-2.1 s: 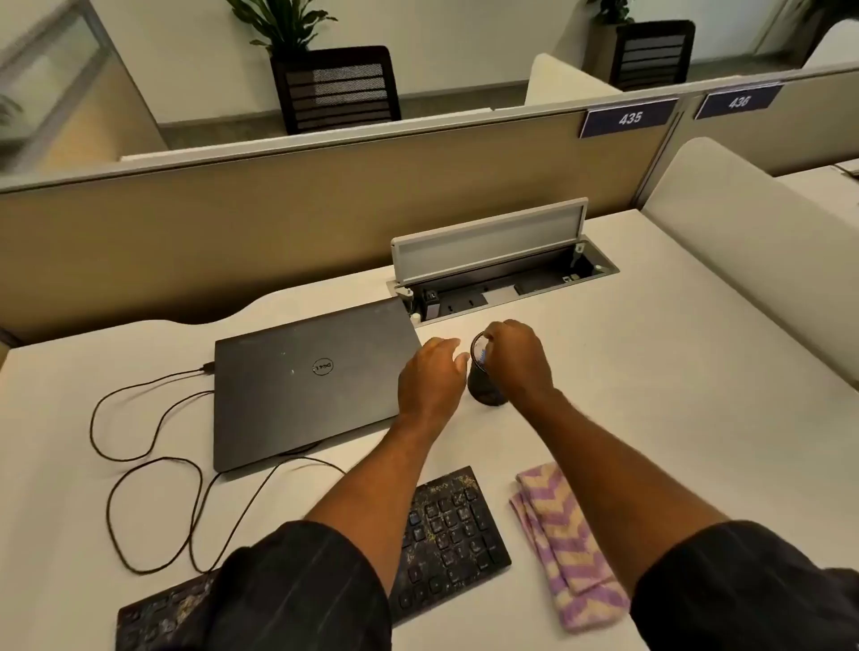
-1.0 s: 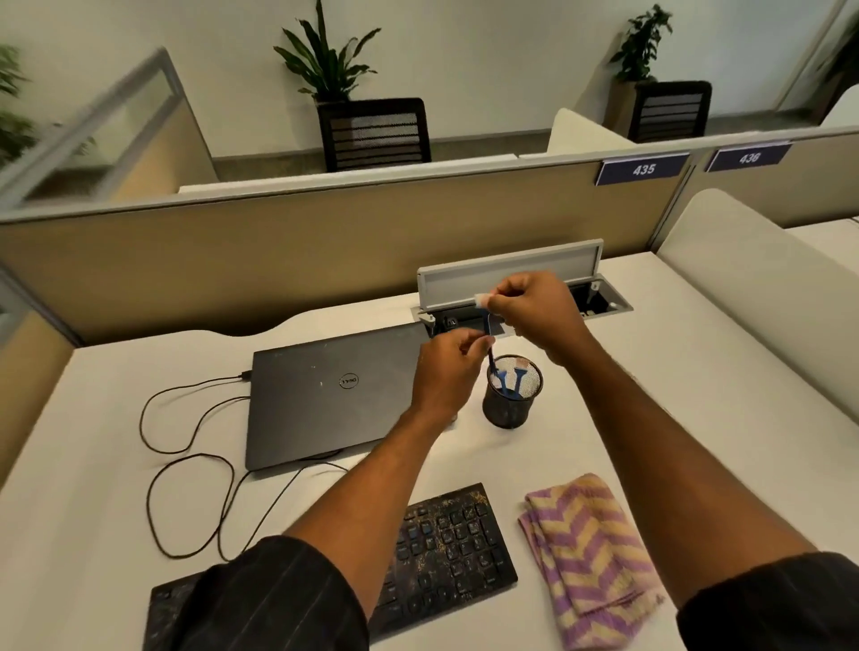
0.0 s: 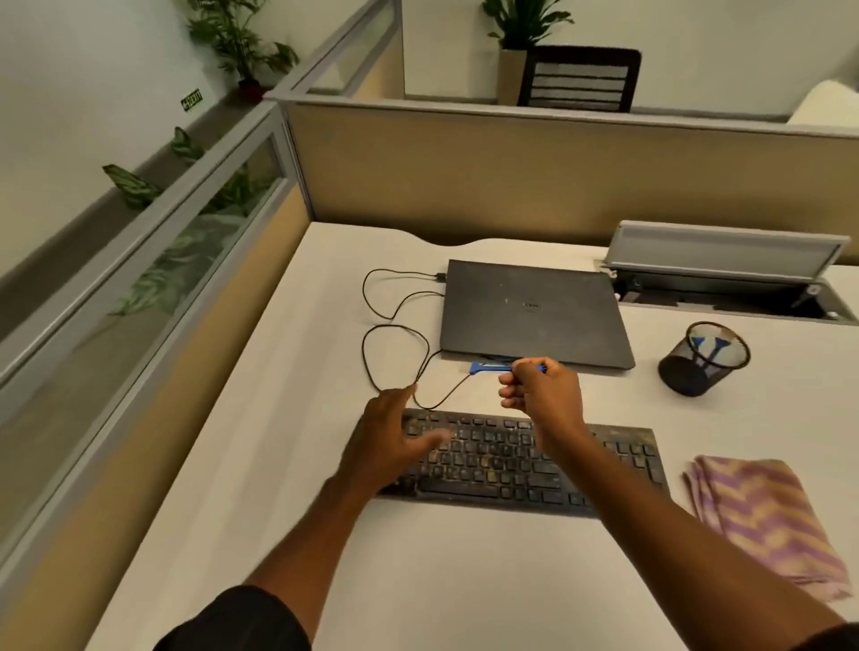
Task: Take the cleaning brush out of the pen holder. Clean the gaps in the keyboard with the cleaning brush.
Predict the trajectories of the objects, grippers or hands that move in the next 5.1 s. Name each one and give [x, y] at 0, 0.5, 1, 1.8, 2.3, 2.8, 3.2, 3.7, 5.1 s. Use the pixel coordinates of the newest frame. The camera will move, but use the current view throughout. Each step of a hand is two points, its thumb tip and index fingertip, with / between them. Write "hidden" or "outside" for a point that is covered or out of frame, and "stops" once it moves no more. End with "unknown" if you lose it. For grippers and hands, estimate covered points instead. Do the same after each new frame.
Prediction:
small blue cleaning brush: [503, 366] [399, 391] [397, 387] [425, 390] [432, 388] [454, 393] [469, 397] [498, 401] [530, 403]
left hand: [448, 432]/[416, 387] [386, 510]/[366, 397] [387, 503]/[361, 396] [393, 501]/[377, 392] [398, 505]/[395, 397] [414, 502]/[417, 400] [438, 501]/[439, 402] [472, 493]/[466, 400] [506, 509]/[502, 405]
right hand: [519, 366]/[510, 367] [404, 383]/[403, 388] [402, 372]/[404, 382] [427, 371]/[429, 381] [435, 373]/[439, 380] [458, 378]/[460, 388] [474, 382]/[477, 392] [505, 387]/[510, 398] [536, 390]/[535, 398]

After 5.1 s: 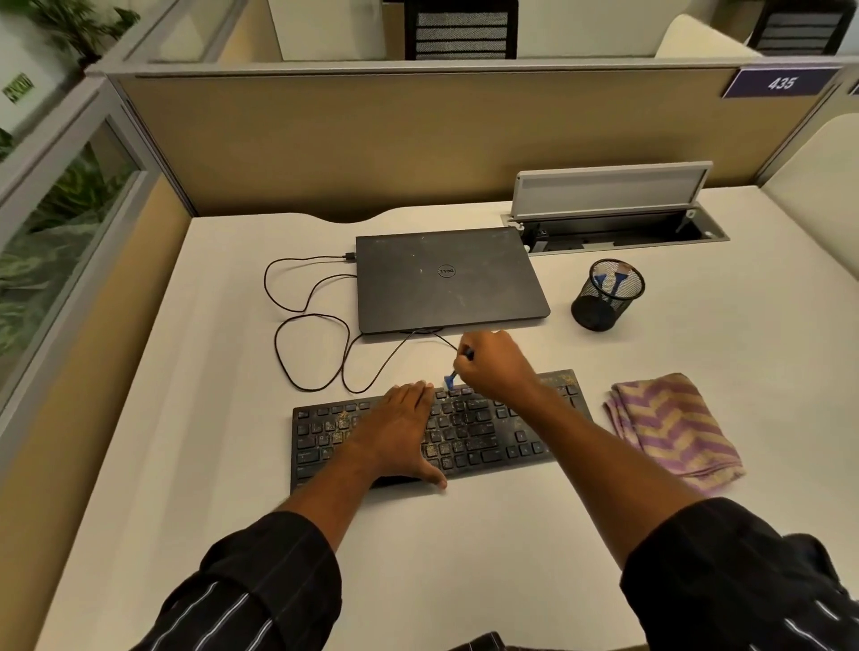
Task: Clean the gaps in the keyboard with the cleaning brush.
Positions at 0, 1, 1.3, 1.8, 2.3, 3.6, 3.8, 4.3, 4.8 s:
small blue cleaning brush: [458, 369] [523, 368] [520, 367] [543, 367] [559, 366] [588, 357] [587, 359] [592, 355] [598, 373]
left hand: [452, 477]/[432, 377] [491, 473]/[477, 372] [502, 469]/[489, 371] [514, 468]/[501, 370] [521, 468]/[508, 369] [533, 463]/[521, 367] stops
right hand: [461, 356]/[462, 364] [524, 353]/[529, 353] [525, 354]/[526, 358] [547, 351]/[549, 353] [564, 348]/[566, 351] [595, 344]/[598, 353] [594, 347]/[596, 355] [599, 347]/[594, 349] [602, 363]/[602, 369]

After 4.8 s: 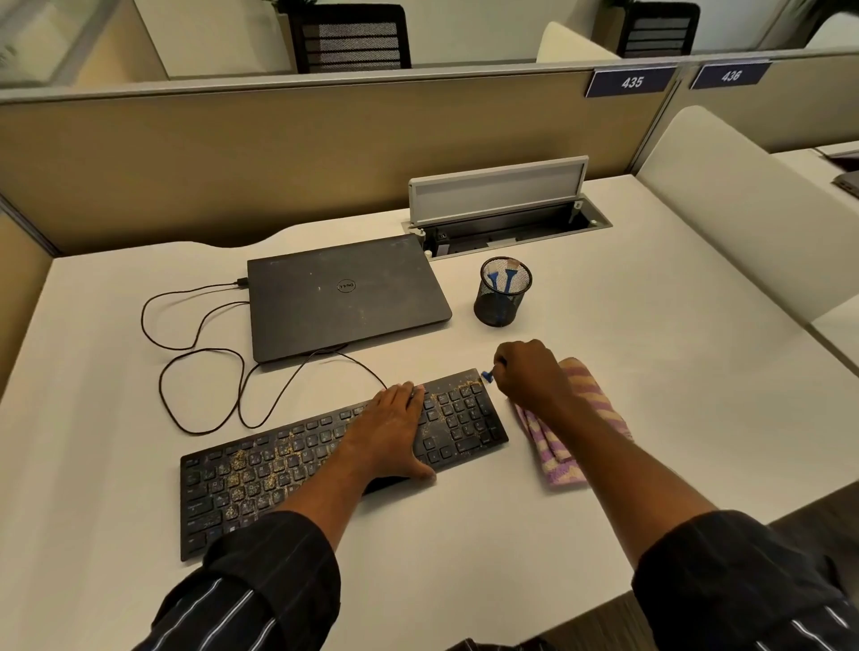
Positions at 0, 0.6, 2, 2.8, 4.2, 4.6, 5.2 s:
small blue cleaning brush: [494, 369] [483, 369] [480, 362] [471, 360] [432, 390] [428, 385] [422, 371]
left hand: [443, 469]/[423, 376] [442, 470]/[423, 377] [440, 471]/[420, 374] [442, 472]/[419, 374] [418, 481]/[399, 383] [412, 482]/[394, 386] [410, 484]/[394, 387]
right hand: [495, 360]/[498, 364] [487, 358]/[489, 365] [482, 351]/[486, 355] [474, 348]/[477, 354] [437, 377]/[437, 381] [433, 370]/[435, 374] [427, 357]/[429, 365]

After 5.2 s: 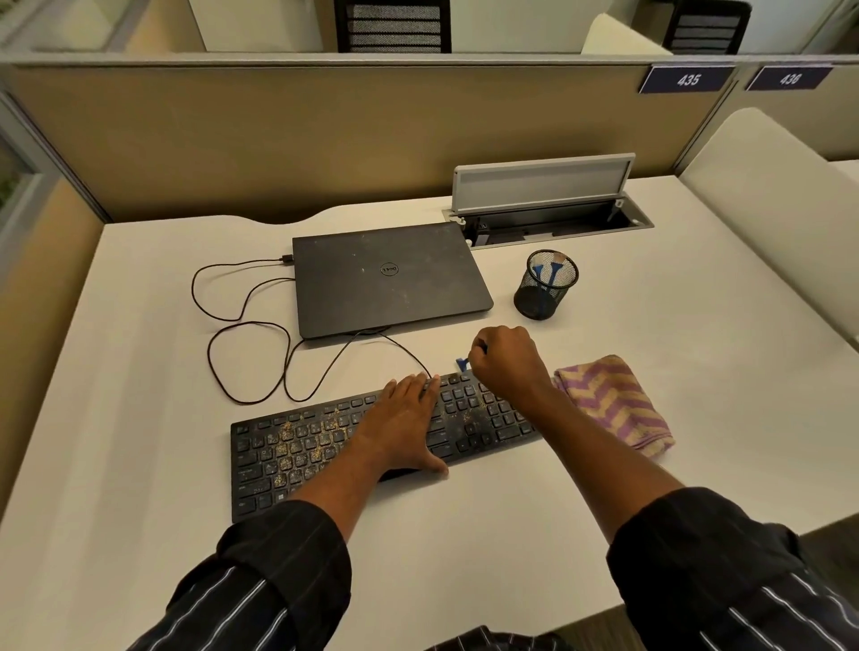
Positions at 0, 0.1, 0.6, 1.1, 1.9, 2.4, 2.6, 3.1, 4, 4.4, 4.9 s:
small blue cleaning brush: [470, 357] [471, 362] [479, 367] [467, 365] [460, 369] [455, 366] [458, 376] [444, 363] [436, 362] [428, 365] [427, 369]
left hand: [451, 467]/[438, 371] [451, 466]/[438, 371] [453, 465]/[437, 370] [448, 468]/[427, 370] [443, 470]/[424, 372] [442, 469]/[424, 371] [442, 469]/[422, 372] [432, 471]/[408, 375] [425, 473]/[403, 377] [418, 476]/[395, 378] [416, 477]/[396, 378]
right hand: [477, 343]/[476, 352] [475, 348]/[476, 354] [484, 351]/[484, 358] [471, 349]/[472, 354] [466, 358]/[464, 366] [459, 358]/[460, 365] [465, 366]/[462, 372] [448, 358]/[449, 360] [441, 365]/[440, 353] [429, 362]/[434, 357] [430, 362]/[432, 366]

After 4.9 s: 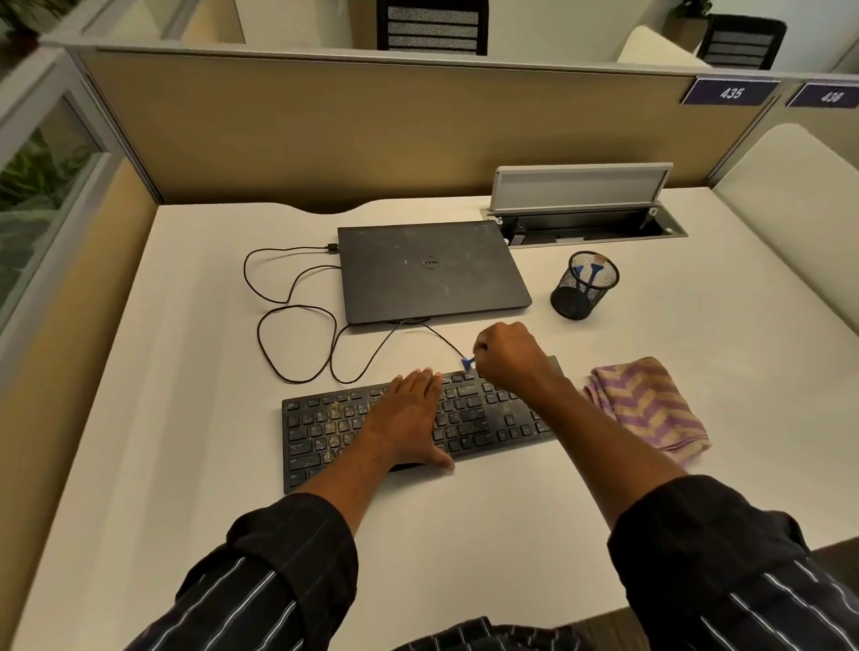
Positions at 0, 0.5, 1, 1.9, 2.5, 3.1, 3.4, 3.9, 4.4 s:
small blue cleaning brush: [474, 358] [474, 367] [461, 356] [450, 371] [454, 358] [456, 367] [445, 374] [443, 365] [431, 358]
left hand: [458, 462]/[440, 366] [458, 461]/[440, 366] [456, 460]/[436, 365] [448, 463]/[425, 367] [441, 465]/[420, 369] [441, 464]/[421, 369] [441, 465]/[416, 368] [432, 465]/[405, 369] [429, 465]/[403, 369]
right hand: [478, 351]/[478, 356] [480, 357]/[480, 362] [470, 349]/[467, 361] [457, 363]/[452, 371] [459, 352]/[458, 361] [458, 360]/[460, 361] [452, 365]/[449, 374] [448, 359]/[446, 365] [439, 356]/[432, 350]

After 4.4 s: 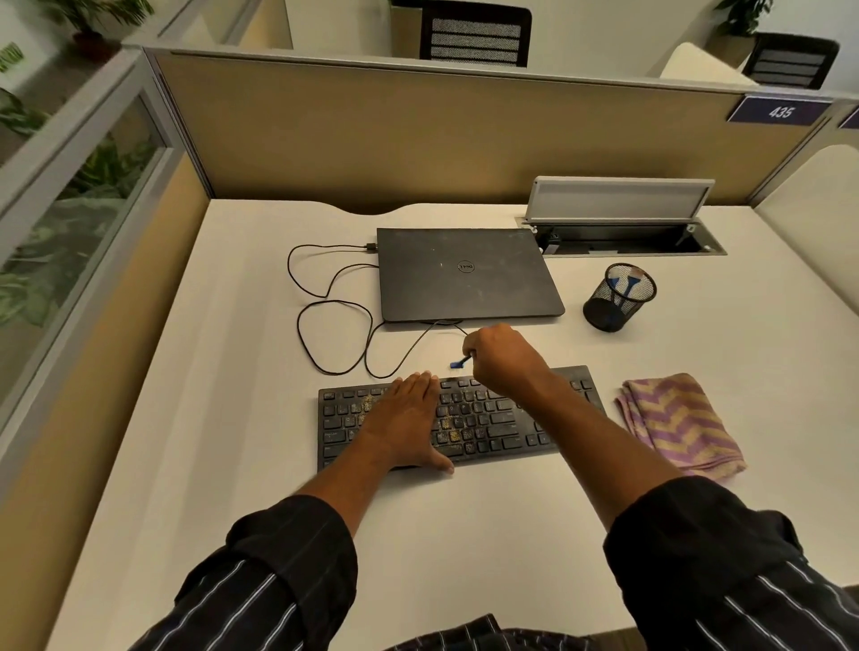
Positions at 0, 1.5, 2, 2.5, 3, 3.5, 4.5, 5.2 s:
small blue cleaning brush: [466, 358] [450, 378] [451, 368] [437, 380] [438, 372] [422, 372] [431, 381] [414, 378]
left hand: [458, 464]/[436, 368] [440, 465]/[415, 370] [438, 466]/[414, 370] [430, 465]/[399, 372] [422, 472]/[396, 374] [419, 471]/[396, 375] [418, 470]/[395, 375] [404, 470]/[375, 377]
right hand: [475, 357]/[467, 351] [458, 367]/[457, 379] [455, 364]/[457, 368] [445, 372]/[444, 378] [443, 364]/[444, 370] [429, 370]/[423, 366] [435, 373]/[434, 374] [419, 374]/[419, 375]

